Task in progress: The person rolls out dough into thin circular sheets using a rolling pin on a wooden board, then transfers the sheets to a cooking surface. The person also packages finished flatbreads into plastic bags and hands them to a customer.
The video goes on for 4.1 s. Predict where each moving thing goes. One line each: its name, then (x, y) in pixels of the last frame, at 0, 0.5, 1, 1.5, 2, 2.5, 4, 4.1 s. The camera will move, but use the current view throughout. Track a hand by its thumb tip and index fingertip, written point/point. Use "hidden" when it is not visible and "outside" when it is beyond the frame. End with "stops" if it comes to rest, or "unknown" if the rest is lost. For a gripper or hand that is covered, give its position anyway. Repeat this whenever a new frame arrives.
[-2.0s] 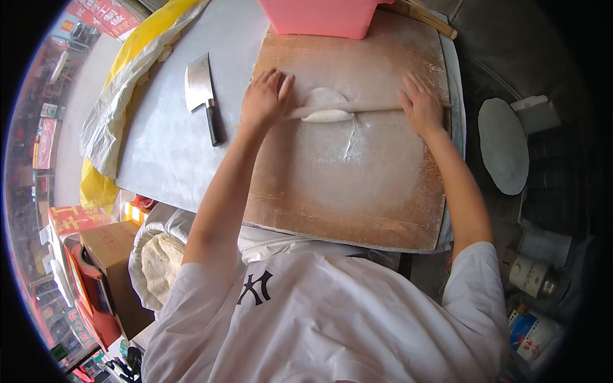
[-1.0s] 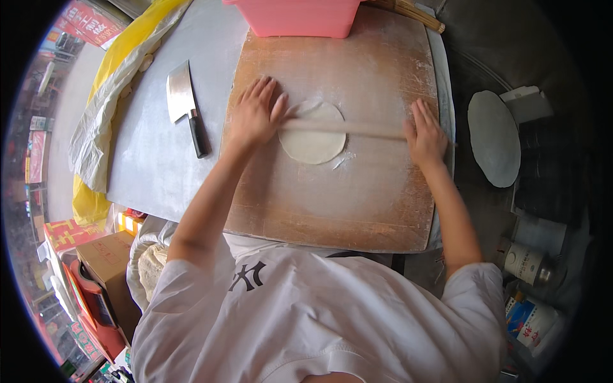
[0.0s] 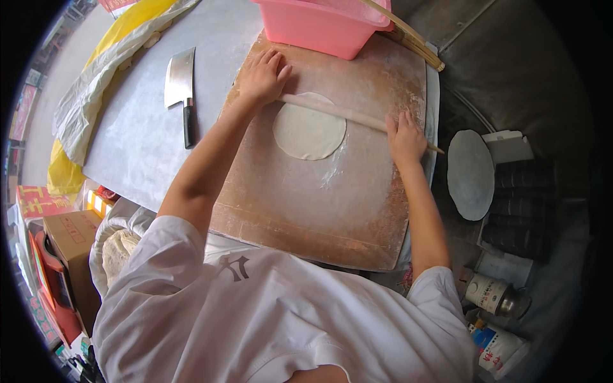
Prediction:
tapered wooden rolling pin: (345, 113) (342, 108) (369, 151) (306, 199) (311, 196) (316, 193) (316, 174) (317, 158)
raw dough sheet: (309, 127) (309, 125) (306, 169) (305, 163) (310, 148) (313, 141) (299, 153) (298, 150)
left hand: (286, 76)/(279, 61) (286, 70)/(272, 56) (310, 202)/(333, 167) (255, 179)/(234, 145) (254, 169)/(247, 134) (258, 158)/(252, 128) (245, 164)/(235, 134) (247, 139)/(237, 113)
right hand: (387, 129)/(403, 119) (386, 117)/(400, 108) (407, 203)/(416, 193) (358, 221)/(367, 203) (369, 209)/(391, 189) (370, 201)/(391, 182) (370, 163)/(379, 145) (372, 144)/(382, 127)

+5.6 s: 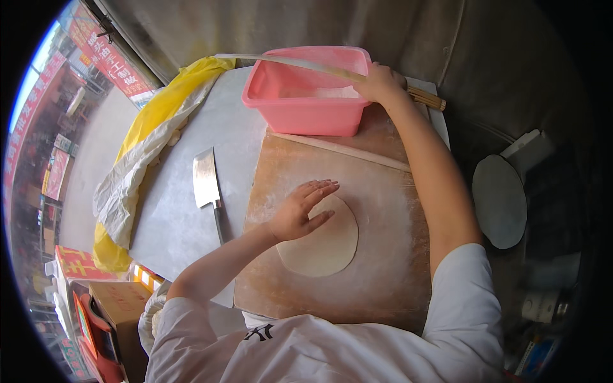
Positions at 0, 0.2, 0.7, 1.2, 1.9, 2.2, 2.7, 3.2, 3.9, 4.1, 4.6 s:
tapered wooden rolling pin: (354, 152) (354, 152) (354, 152) (354, 152) (355, 155) (358, 154) (358, 182) (343, 245) (342, 262) (344, 263) (337, 252)
raw dough sheet: (319, 239) (319, 239) (319, 239) (319, 239) (316, 235) (316, 238) (313, 233) (323, 232) (327, 236) (324, 233) (323, 226)
pink plastic flour tub: (308, 91) (305, 94) (304, 99) (307, 93) (311, 107) stops
long flat wooden turning stick: (311, 66) (298, 69) (294, 79) (307, 66) (363, 85) (394, 100) (394, 100) (394, 100) (330, 82) (501, 149) (515, 253)
left hand: (332, 215)/(337, 186) (277, 114)/(283, 109) (352, 130)/(357, 128) (289, 110)/(294, 108) (338, 265)/(327, 226) (340, 221)/(323, 184) (271, 233)/(266, 227) (296, 221)/(294, 210) (311, 272)/(312, 248) (311, 268)/(312, 242) (316, 253)/(312, 226)
right hand: (356, 83)/(373, 73) (363, 105)/(377, 82) (361, 119)/(380, 91) (361, 86)/(371, 75) (397, 167)/(411, 147) (392, 172)/(406, 152) (394, 195)/(396, 184) (385, 262)/(385, 248) (374, 125)/(390, 125) (487, 230)/(487, 235) (484, 283)/(478, 289)

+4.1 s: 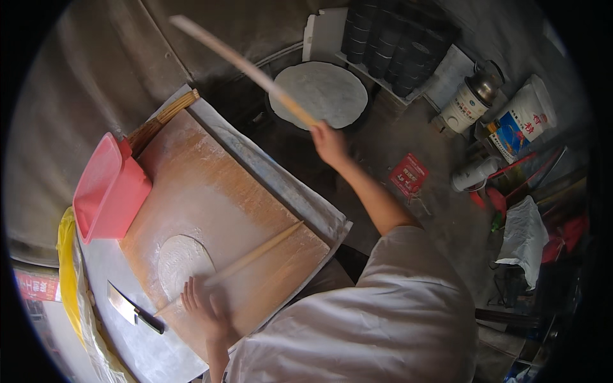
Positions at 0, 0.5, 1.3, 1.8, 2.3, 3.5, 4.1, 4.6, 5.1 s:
tapered wooden rolling pin: (235, 267) (226, 265) (225, 272) (225, 270) (227, 270) (183, 227) (170, 197) (189, 210) (239, 258)
raw dough sheet: (185, 266) (183, 262) (183, 262) (183, 262) (183, 262) (168, 242) (152, 213) (170, 230) (217, 274)
long flat wooden turning stick: (249, 71) (374, 111) (347, 89) (336, 94) (318, 116) (281, 138) stops
large thin browned flatbread: (319, 95) (319, 95) (313, 96) (338, 76) (324, 93) (307, 102) stops
left hand: (211, 294)/(194, 278) (203, 282)/(187, 267) (202, 286)/(187, 274) (202, 284)/(189, 271) (203, 285)/(190, 271) (169, 256)/(147, 255) (197, 239)/(168, 229) (218, 245)/(184, 246) (239, 281)/(210, 268)
right hand: (312, 128)/(318, 130) (381, 155)/(383, 163) (386, 115)/(397, 130) (378, 120)/(392, 135) (366, 158)/(365, 146) (220, 205)/(209, 191) (198, 182)/(192, 174) (213, 199)/(203, 192) (232, 296)/(212, 264)

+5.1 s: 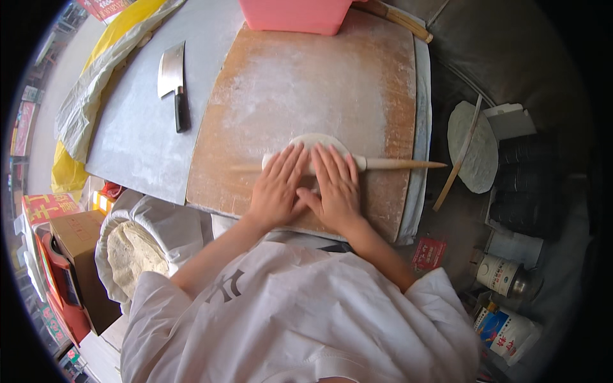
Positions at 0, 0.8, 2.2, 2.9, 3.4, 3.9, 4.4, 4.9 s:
tapered wooden rolling pin: (337, 165) (341, 147) (314, 196) (323, 143) (323, 103) (321, 110) (304, 135) (298, 132)
raw dough sheet: (314, 155) (314, 135) (307, 172) (310, 88) (318, 87) (317, 82) (330, 83) (330, 83)
long flat wooden turning stick: (462, 155) (462, 155) (462, 155) (462, 155) (462, 155) (462, 155) (464, 156) (444, 143)
left hand: (313, 179)/(307, 141) (279, 156)/(290, 157) (309, 214)/(304, 173) (246, 148)/(244, 126) (271, 48)/(284, 54) (278, 55)/(285, 58) (287, 127)/(289, 98) (285, 119)/(288, 91)
right hand: (295, 182)/(314, 142) (384, 170)/(385, 148) (304, 207)/(313, 174) (384, 148)/(391, 131) (350, 140)/(352, 122) (344, 144)/(348, 130) (435, 187)/(440, 200) (421, 188)/(418, 198)

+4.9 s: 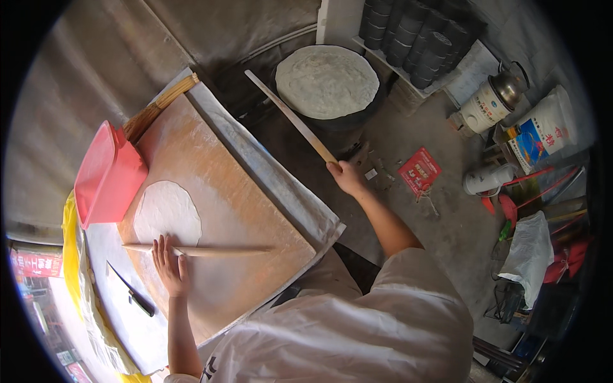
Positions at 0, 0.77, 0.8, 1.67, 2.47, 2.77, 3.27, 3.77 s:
tapered wooden rolling pin: (199, 251) (197, 252) (197, 253) (194, 229) (191, 222) (178, 177) (223, 274) (167, 183)
raw dough sheet: (168, 215) (168, 215) (168, 215) (163, 220) (177, 253) (157, 198) (210, 286) (159, 198)
long flat wooden turning stick: (293, 119) (339, 85) (344, 81) (305, 106) stops
large thin browned flatbread: (327, 82) (332, 75) (336, 73) (331, 78) stops
left hand: (182, 255)/(167, 237) (183, 254)/(169, 237) (183, 255)/(169, 238) (186, 217)/(168, 197) (128, 297)/(139, 278) (196, 251)/(169, 247) (219, 276)/(187, 261) (128, 220)/(128, 221)
right hand: (328, 162)/(338, 169) (355, 122)/(360, 135) (361, 119)/(366, 133) (269, 174)/(274, 158) (222, 190)/(217, 184) (209, 163)/(204, 154) (227, 289)/(206, 256) (169, 135)/(185, 122)

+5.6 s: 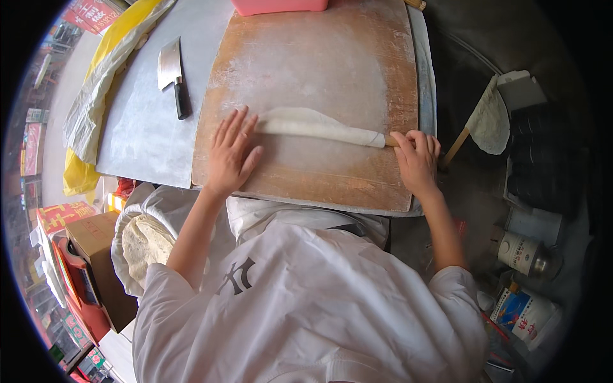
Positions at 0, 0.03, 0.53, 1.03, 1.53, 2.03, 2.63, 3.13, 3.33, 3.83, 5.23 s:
tapered wooden rolling pin: (340, 134) (338, 140) (323, 83) (329, 99) (314, 109) (284, 148) (287, 147) (294, 143) (334, 97) (333, 127) (337, 119)
raw dough sheet: (318, 126) (317, 135) (307, 86) (304, 73) (312, 93) (312, 89) (312, 89) (312, 88) (304, 70) (316, 122) (308, 89)
long flat wooden turning stick: (471, 124) (471, 124) (471, 124) (471, 124) (471, 124) (471, 124) (513, 139) (506, 149) (501, 154) stops
large thin browned flatbread: (489, 119) (489, 119) (489, 119) (489, 119) (489, 119) (489, 119) (501, 109) (497, 125) stops
left hand: (260, 124)/(254, 103) (260, 135)/(254, 111) (268, 55)/(257, 46) (250, 137)/(242, 116) (257, 95)/(257, 99) (272, 150)/(274, 115) (273, 147)/(275, 112) (292, 135)/(293, 93) (366, 59)/(361, 44) (246, 128)/(239, 101) (246, 116)/(231, 110)
right hand: (395, 136)/(397, 116) (393, 143)/(396, 121) (327, 45)/(341, 33) (388, 102)/(398, 79) (356, 159)/(355, 137) (451, 154)/(448, 162) (481, 178)/(486, 174) (482, 178)/(498, 178) (415, 138)/(436, 122) (404, 139)/(405, 120) (383, 160)/(386, 141)

